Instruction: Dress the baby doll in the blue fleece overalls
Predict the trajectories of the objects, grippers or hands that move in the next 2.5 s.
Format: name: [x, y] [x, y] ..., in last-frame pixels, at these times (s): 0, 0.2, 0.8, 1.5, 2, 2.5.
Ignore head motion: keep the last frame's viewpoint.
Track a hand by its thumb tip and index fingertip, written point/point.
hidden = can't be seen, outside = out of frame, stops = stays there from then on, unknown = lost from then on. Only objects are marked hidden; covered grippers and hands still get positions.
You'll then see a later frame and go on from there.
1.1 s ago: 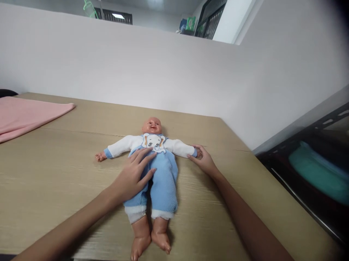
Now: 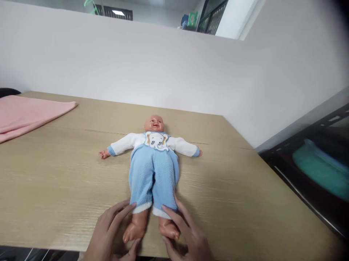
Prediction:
left hand: [130, 232]/[133, 206] [129, 232]/[133, 207] [169, 161]/[169, 154] [173, 150]/[169, 150] [172, 149]/[169, 144] [178, 155]/[178, 142]
right hand: [173, 234]/[164, 209] [170, 235]/[165, 211] [173, 158]/[173, 155] [173, 153]/[174, 149] [178, 153]/[180, 151] [191, 156]/[193, 145]

